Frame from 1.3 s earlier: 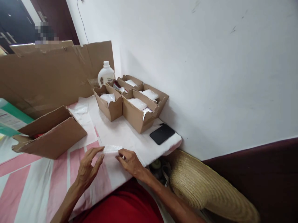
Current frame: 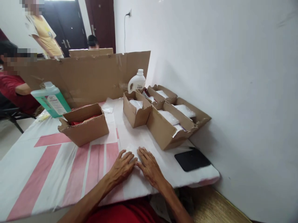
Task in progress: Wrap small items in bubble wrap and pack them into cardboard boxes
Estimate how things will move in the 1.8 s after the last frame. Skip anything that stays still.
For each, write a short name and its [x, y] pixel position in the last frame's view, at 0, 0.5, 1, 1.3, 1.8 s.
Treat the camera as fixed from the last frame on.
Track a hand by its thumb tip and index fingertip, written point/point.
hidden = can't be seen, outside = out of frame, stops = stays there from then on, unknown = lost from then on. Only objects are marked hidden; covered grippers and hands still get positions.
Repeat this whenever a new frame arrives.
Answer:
small piece of bubble wrap: [134, 155] [94, 111] [85, 120] [86, 121] [86, 118]
left hand: [133, 165]/[138, 160] [89, 118]/[94, 112] [81, 122]/[86, 122] [84, 125]/[86, 126] [81, 120]/[82, 119]
right hand: [135, 161]/[136, 150] [98, 117]/[95, 115] [90, 120]/[88, 122] [89, 122]/[89, 124] [96, 104]/[96, 106]

